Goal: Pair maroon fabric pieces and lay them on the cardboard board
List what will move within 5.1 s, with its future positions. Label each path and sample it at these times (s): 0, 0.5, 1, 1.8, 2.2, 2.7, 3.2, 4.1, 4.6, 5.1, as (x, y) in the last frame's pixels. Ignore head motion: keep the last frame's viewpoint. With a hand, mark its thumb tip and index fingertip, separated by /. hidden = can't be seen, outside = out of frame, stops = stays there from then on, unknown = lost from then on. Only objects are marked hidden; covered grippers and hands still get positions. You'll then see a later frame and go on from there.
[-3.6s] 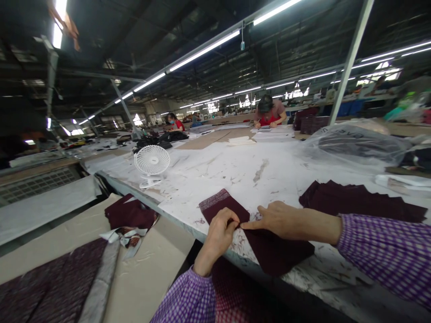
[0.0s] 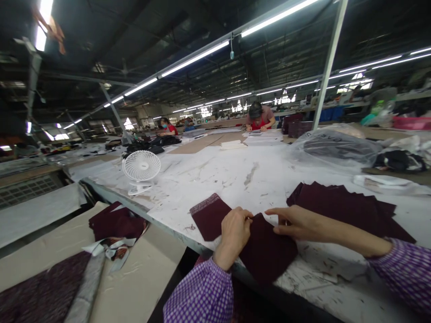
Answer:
maroon fabric piece: (267, 249) (267, 249) (268, 250) (269, 250) (269, 249) (263, 251) (261, 250) (298, 220) hidden hidden
maroon fabric piece: (210, 216) (210, 216) (210, 216) (210, 216) (210, 216) (210, 216) (210, 216) (210, 216) (216, 216) (143, 212)
left hand: (249, 219)/(254, 217) (250, 218)/(257, 219) (253, 220)/(258, 223) (252, 221)/(261, 216) (251, 221)/(258, 222) (233, 228)/(239, 231) (224, 229)/(229, 228) (218, 224)/(222, 228) (210, 217)/(212, 219) (134, 221)/(131, 221)
right hand: (274, 229)/(262, 215) (266, 213)/(263, 217) (269, 217)/(264, 218) (270, 214)/(255, 212) (268, 217)/(257, 218) (269, 224)/(246, 224) (259, 224)/(235, 226) (296, 200)/(304, 209) (247, 212)/(243, 217) (220, 222)/(217, 217)

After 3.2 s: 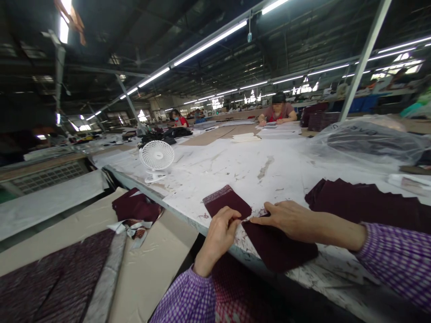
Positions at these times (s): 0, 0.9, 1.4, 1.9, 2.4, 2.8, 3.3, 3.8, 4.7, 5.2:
maroon fabric piece: (278, 244) (321, 217) hidden hidden hidden hidden hidden hidden hidden hidden
maroon fabric piece: (226, 202) (226, 202) (232, 207) (162, 198) (228, 229) (277, 241) (281, 262) (289, 247) (289, 249) (284, 238)
left hand: (238, 220)/(244, 219) (233, 215)/(236, 219) (224, 208)/(227, 210) (154, 206)/(151, 206) (212, 212)/(216, 214) (277, 251)/(278, 253) (252, 226)/(253, 215) (269, 216)/(275, 216) (269, 215)/(277, 220) (263, 207)/(269, 202)
right hand: (275, 218)/(250, 219) (320, 197)/(329, 206) (264, 206)/(259, 210) (234, 213)/(230, 208) (260, 190)/(251, 206) (265, 220)/(260, 211) (281, 240)/(261, 211) (288, 213)/(281, 208) (287, 212)/(281, 215) (283, 202)/(273, 199)

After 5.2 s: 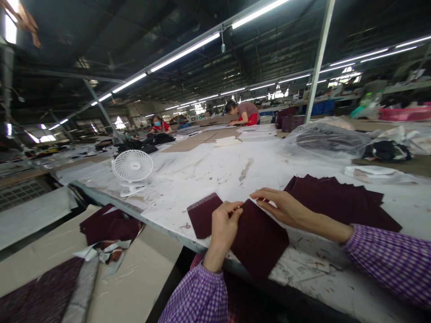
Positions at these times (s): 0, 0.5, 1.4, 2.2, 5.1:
maroon fabric piece: (259, 239) (244, 225) (260, 213) (242, 217) hidden
left hand: (242, 209)/(246, 204) (226, 203)/(224, 197) (277, 247)/(273, 236) (261, 231)/(231, 213) unknown
right hand: (258, 203)/(250, 201) (255, 215)/(269, 222) (263, 189)/(268, 204) (255, 202)/(254, 222) unknown

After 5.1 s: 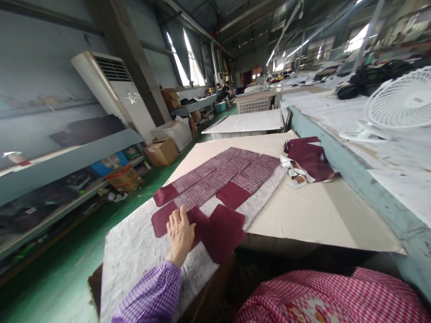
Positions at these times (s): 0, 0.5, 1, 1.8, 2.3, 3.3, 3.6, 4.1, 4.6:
left hand: (193, 222)/(189, 211) (302, 242)/(296, 228) unknown

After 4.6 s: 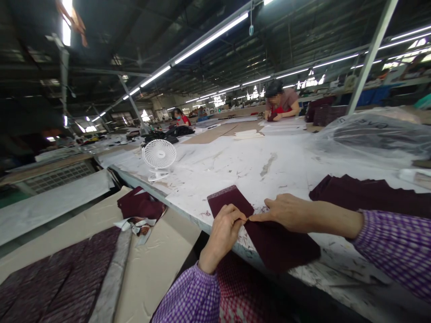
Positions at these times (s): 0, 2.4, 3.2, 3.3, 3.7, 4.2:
maroon fabric piece: (229, 201) (228, 211) (259, 142) (262, 136) (257, 180) (281, 257)
left hand: (242, 219)/(248, 223) (208, 191)/(208, 196) (228, 213)/(229, 204) (227, 212)/(228, 201) (217, 193)/(235, 198) (259, 228)/(257, 211)
right hand: (274, 213)/(250, 218) (225, 203)/(215, 185) unknown

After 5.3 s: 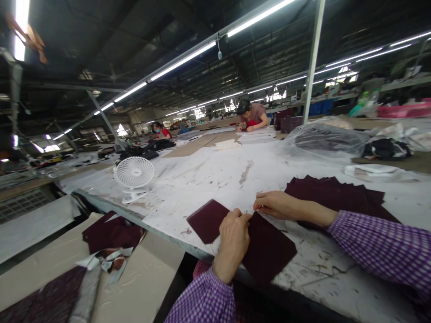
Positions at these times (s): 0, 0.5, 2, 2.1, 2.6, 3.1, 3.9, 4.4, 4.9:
maroon fabric piece: (267, 249) (267, 250) (263, 251) (262, 252) (261, 252) (274, 234) hidden hidden hidden
maroon fabric piece: (208, 221) (208, 221) (208, 221) (208, 221) (208, 221) (208, 221) (221, 234) (236, 240) (246, 241)
left hand: (245, 222)/(253, 219) (246, 222)/(254, 220) (227, 232)/(232, 237) (224, 233)/(229, 236) (220, 235)/(226, 239) (216, 240)/(220, 231) (210, 216)/(207, 217) (228, 220)/(221, 214) (228, 199)/(233, 219)
right hand: (260, 210)/(257, 213) (260, 211)/(261, 215) (258, 223)/(234, 230) (258, 223)/(234, 230) (250, 224)/(226, 234) (271, 217)/(277, 217) (273, 205)/(265, 201) (249, 224)/(237, 205) (255, 225)/(244, 210)

